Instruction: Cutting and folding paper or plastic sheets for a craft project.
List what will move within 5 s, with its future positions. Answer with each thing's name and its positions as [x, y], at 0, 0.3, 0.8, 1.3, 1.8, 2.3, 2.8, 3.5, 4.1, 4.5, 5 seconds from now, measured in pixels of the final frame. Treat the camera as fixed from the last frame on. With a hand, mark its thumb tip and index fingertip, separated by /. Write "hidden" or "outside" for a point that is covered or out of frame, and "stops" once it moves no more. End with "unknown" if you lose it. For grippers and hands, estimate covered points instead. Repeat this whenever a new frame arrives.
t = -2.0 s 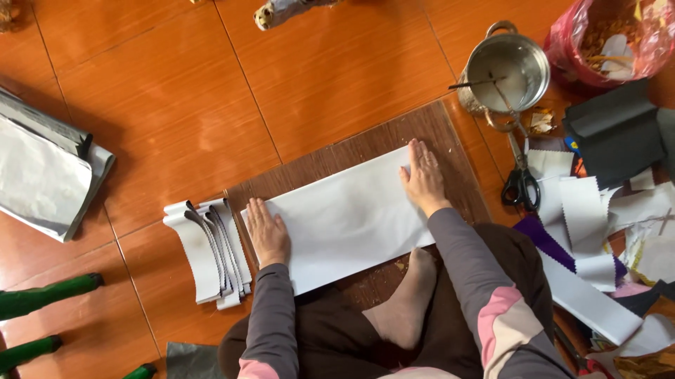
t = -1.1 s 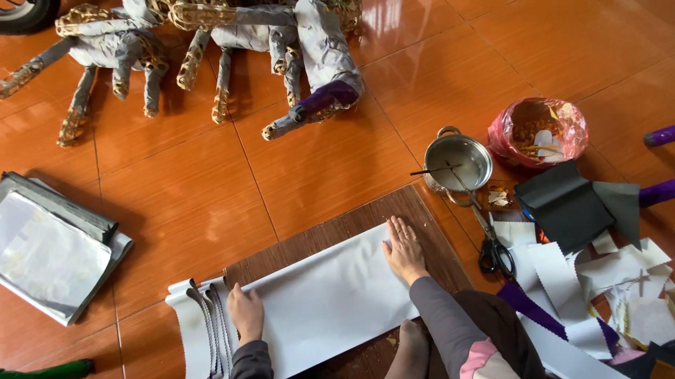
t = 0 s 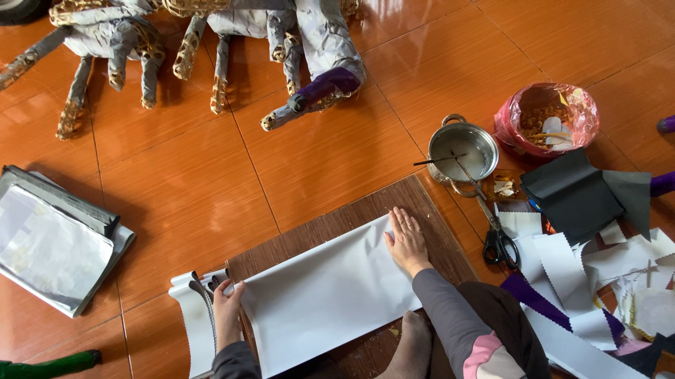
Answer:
folded white paper sheet: [327, 293] [327, 293] [328, 296] [334, 291] [333, 287] [342, 313] [356, 346] outside [342, 287] [352, 280] [350, 270]
left hand: [243, 283]/[227, 279] [240, 284]/[230, 291] [244, 283]/[250, 279] [337, 267]/[329, 244] [325, 240]/[323, 236] [333, 286]/[335, 287] outside/[326, 366] outside [295, 342]/[289, 331] [300, 342]/[292, 335] [296, 335]/[289, 330]
right hand: [385, 232]/[391, 209] [384, 232]/[390, 209] [384, 234]/[391, 211] [385, 233]/[388, 211] [384, 232]/[384, 210] [381, 272]/[368, 238] [364, 337]/[366, 333] [416, 352]/[385, 344] [389, 253]/[390, 242] [435, 279]/[440, 264] [438, 276]/[440, 271]

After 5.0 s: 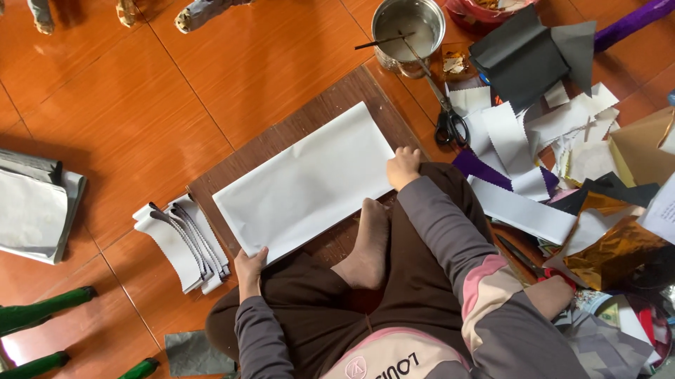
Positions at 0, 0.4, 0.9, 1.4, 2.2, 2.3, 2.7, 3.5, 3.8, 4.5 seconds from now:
black-handled pinking scissors: [448, 119] [444, 104] [432, 130] [310, 283] [278, 268] [278, 269] [273, 258] [270, 254] [255, 234] [256, 222]
left hand: [267, 246]/[260, 243] [268, 250]/[260, 247] [272, 254]/[266, 246] [278, 248]/[270, 237] [278, 245]/[262, 236] [278, 246]/[258, 234] [279, 246]/[257, 230] [271, 240]/[254, 227] stops
right hand: [393, 173]/[395, 168] [446, 128]/[450, 110] [429, 146]/[438, 122] [318, 279]/[318, 288] [281, 282]/[288, 281] [282, 285]/[288, 281] [274, 269]/[282, 272] [271, 264]/[284, 269] [258, 240]/[265, 244] [255, 234]/[259, 211]

